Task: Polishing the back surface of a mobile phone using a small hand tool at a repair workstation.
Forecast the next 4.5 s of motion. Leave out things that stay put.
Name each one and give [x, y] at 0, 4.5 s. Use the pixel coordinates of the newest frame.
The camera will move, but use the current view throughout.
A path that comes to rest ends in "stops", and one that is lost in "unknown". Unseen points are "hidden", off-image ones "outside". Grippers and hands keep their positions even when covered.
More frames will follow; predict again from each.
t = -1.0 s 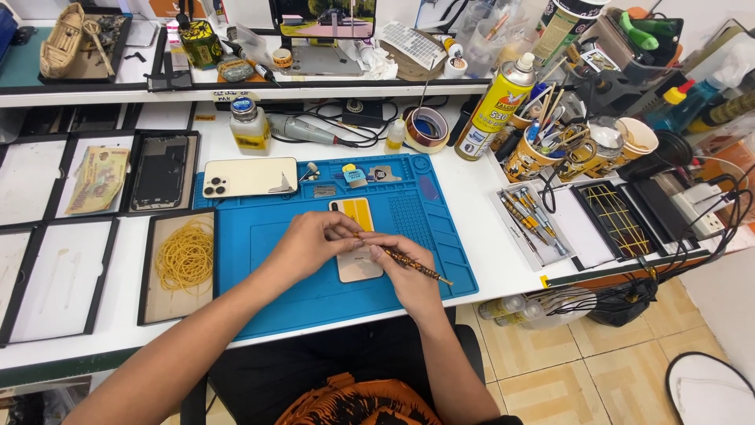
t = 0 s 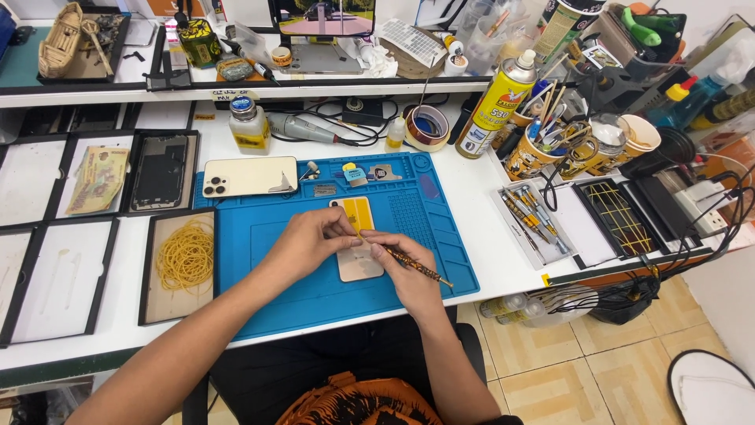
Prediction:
patterned pen-shaped hand tool: [408, 261] [394, 252]

